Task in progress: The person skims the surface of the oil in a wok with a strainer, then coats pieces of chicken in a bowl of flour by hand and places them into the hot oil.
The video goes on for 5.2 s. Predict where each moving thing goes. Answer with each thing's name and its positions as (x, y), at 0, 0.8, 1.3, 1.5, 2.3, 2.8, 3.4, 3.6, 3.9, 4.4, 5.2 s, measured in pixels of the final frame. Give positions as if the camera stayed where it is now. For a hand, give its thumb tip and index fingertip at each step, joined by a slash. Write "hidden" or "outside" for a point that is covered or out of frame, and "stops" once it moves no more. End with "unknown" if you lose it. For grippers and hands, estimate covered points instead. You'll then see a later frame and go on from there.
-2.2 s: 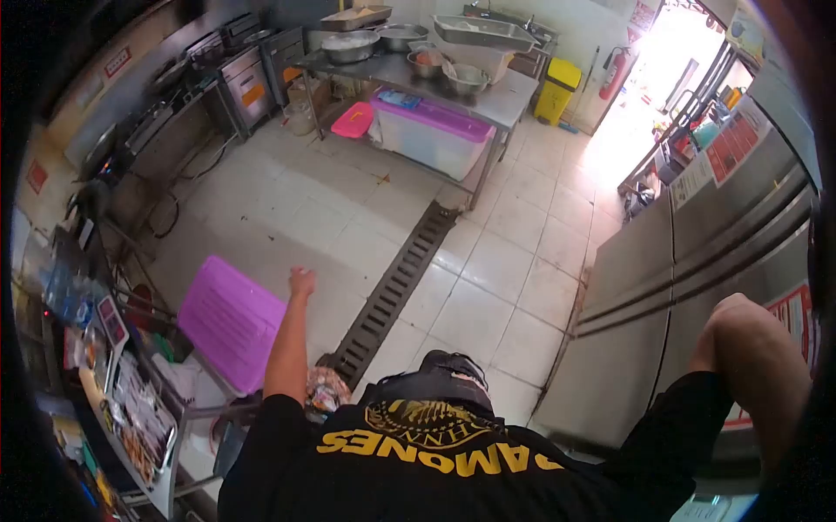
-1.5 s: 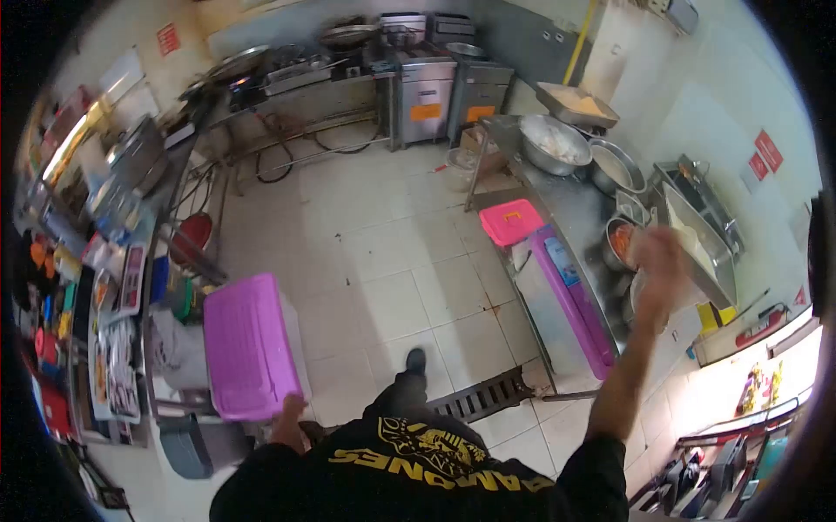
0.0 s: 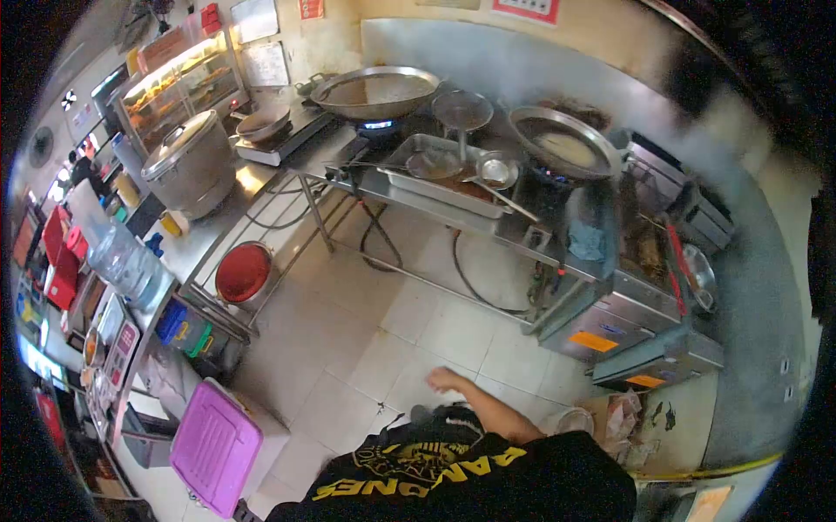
long-handled wire mesh strainer: (432, 166) (432, 166) (426, 161) (450, 158) (443, 76) (391, 99) (350, 103) (352, 103) (367, 96) (436, 77) (368, 107)
left hand: (335, 429)/(343, 435) (300, 247)/(306, 251) (317, 180)/(324, 189) (323, 174)/(330, 182) stops
right hand: (427, 385)/(427, 385) (362, 160)/(356, 174) (369, 164)/(370, 167) (371, 190)/(373, 191) (423, 96)/(427, 96) (374, 94)/(375, 95) (353, 92)/(355, 94) (355, 92)/(357, 95) (362, 92)/(364, 96) (417, 90)/(420, 90) (363, 97)/(364, 98)

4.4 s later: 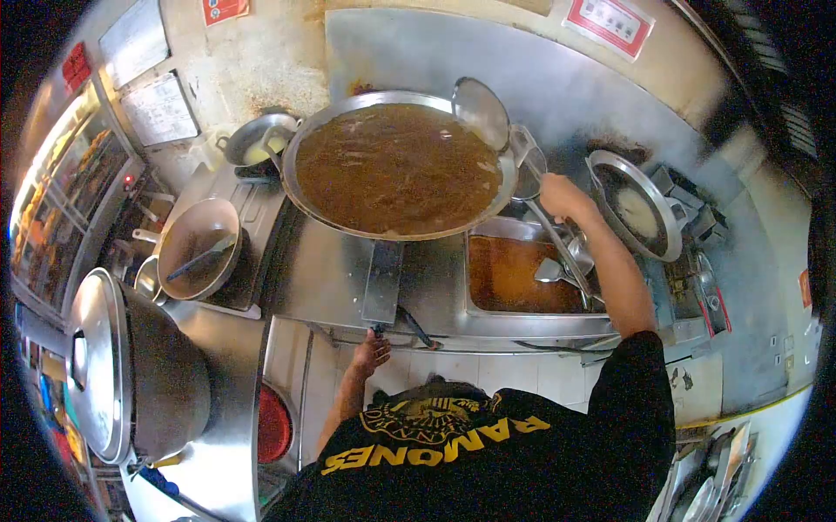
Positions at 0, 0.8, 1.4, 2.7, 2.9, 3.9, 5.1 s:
long-handled wire mesh strainer: (482, 117) (387, 184) (387, 189) (428, 181) (407, 192) (443, 167) (547, 248)
right hand: (548, 198)/(552, 198) (468, 229)/(470, 231) (515, 268)/(518, 271) (507, 230)/(512, 234) (507, 244)/(510, 244) (526, 286)/(529, 291) (535, 375)/(532, 369)

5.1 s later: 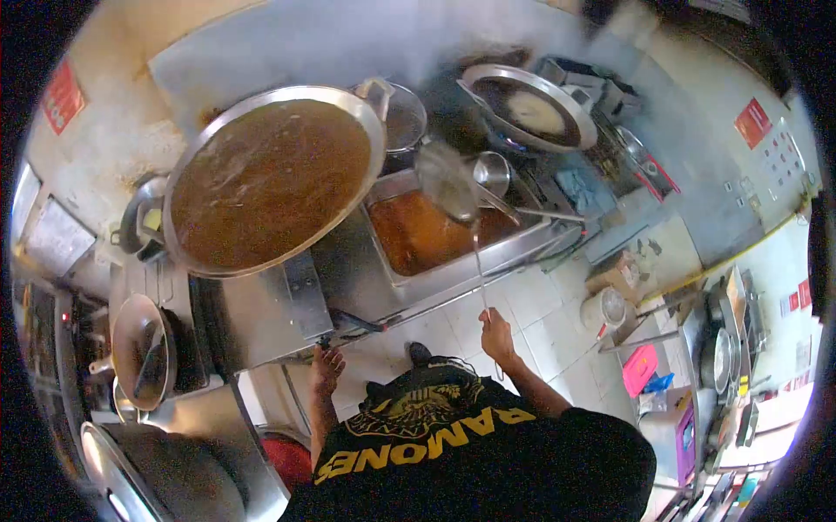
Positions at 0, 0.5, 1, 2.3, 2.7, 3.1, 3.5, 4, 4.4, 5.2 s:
long-handled wire mesh strainer: (449, 187) (352, 56) (268, 141) (231, 188) (351, 90) (262, 175) (223, 227) (200, 252) (219, 214) (272, 182)
left hand: (315, 349)/(330, 350) (307, 370)/(316, 364) (310, 427)/(313, 418) (334, 452)/(344, 451) (327, 451)/(333, 447) (340, 461)/(344, 457) (344, 472)/(348, 470) (332, 460)/(336, 459) (333, 449)/(338, 447) (343, 457)/(347, 456)
right hand: (490, 320)/(485, 316) (454, 185)/(456, 190) (345, 158)/(351, 161) (388, 233)/(398, 235) (459, 143)/(460, 142) (345, 182)/(349, 187) (297, 215)/(301, 217) (324, 251)/(335, 250) (374, 255)/(384, 259) (329, 199)/(330, 202)

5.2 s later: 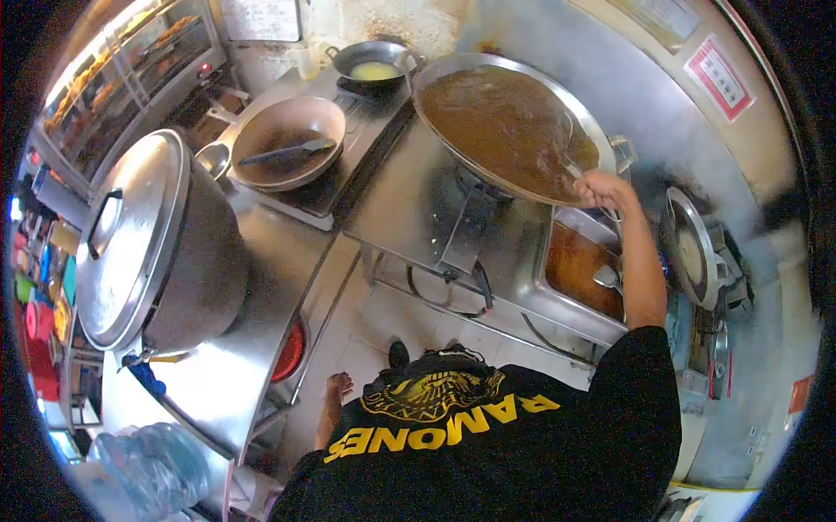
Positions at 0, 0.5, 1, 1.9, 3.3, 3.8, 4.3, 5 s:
long-handled wire mesh strainer: (554, 141) (484, 130) (491, 137) (582, 138) (498, 148) (601, 127) (562, 161) (526, 175)
left hand: (344, 374)/(347, 376) (344, 389)/(342, 392) (341, 367)/(345, 370) (348, 372)/(352, 374) (352, 389)/(353, 394) (345, 364)/(346, 367) (350, 389)/(353, 391) (403, 447)/(407, 446)
right hand: (579, 187)/(579, 190) (553, 175)/(554, 180) (594, 218)/(593, 231) (626, 212)/(628, 221) (604, 247)/(607, 250) (638, 234)/(640, 242) (594, 196)/(601, 197) (551, 173)/(552, 177)

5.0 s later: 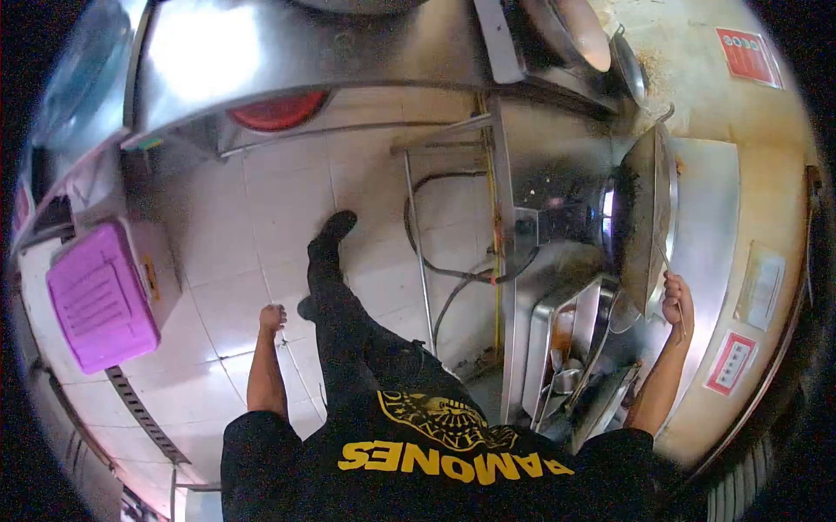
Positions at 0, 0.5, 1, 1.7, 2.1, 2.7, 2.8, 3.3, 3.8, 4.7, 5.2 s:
long-handled wire mesh strainer: (662, 254) (664, 249) (674, 286) (649, 297) (667, 249) (673, 195) (675, 200) (676, 233) (691, 273) (590, 342) (588, 362)
left hand: (279, 305)/(283, 309) (274, 309)/(277, 310) (277, 324)/(280, 327) (282, 275)/(283, 282) (301, 223)/(300, 230) (389, 159)/(384, 166) (397, 164)/(394, 168) (384, 185)/(386, 180) (361, 177)/(355, 179) (412, 190)/(405, 189) (421, 263)/(416, 261)
right hand: (674, 274)/(673, 276) (685, 323)/(679, 320) (669, 369)/(669, 375) (658, 336)/(658, 346) (663, 281)/(665, 292) (673, 304)/(671, 308) (672, 318)/(671, 319) (658, 356)/(656, 359) (664, 344)/(658, 352) (534, 367)/(528, 366) (468, 433)/(470, 422)

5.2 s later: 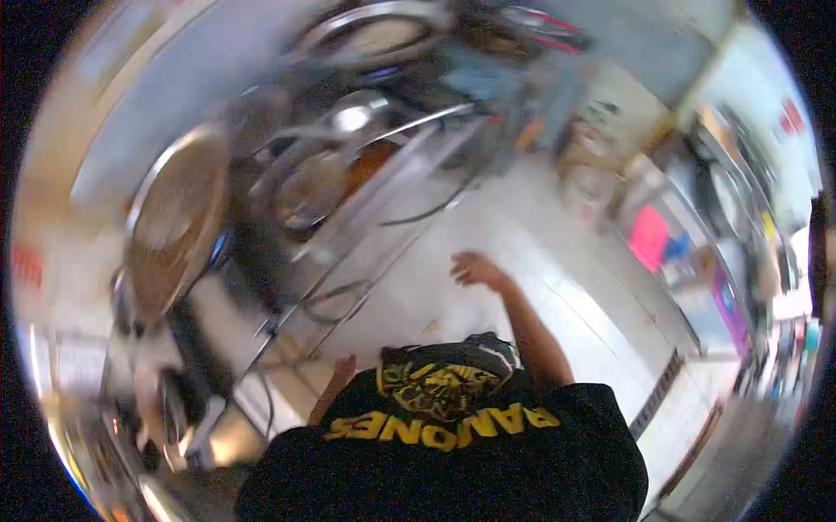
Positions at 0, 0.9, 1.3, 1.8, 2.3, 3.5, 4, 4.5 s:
large steel bowl of floured chicken: (725, 202) (725, 202) (725, 202) (725, 202) (725, 202) (749, 231) (749, 257) (634, 340)
left hand: (364, 349)/(366, 350) (594, 240)/(591, 242) (701, 220)/(698, 222) (739, 242)/(735, 235) (758, 236)/(756, 234) (725, 204)/(712, 201) (734, 251)/(724, 253) (668, 438)/(662, 436)
right hand: (459, 271)/(451, 260) (769, 280)/(764, 253) (737, 256)/(736, 255) (741, 232)/(740, 227) (755, 221)/(749, 219) (754, 244)/(753, 243) (741, 233)/(743, 225) (707, 313)/(702, 298)

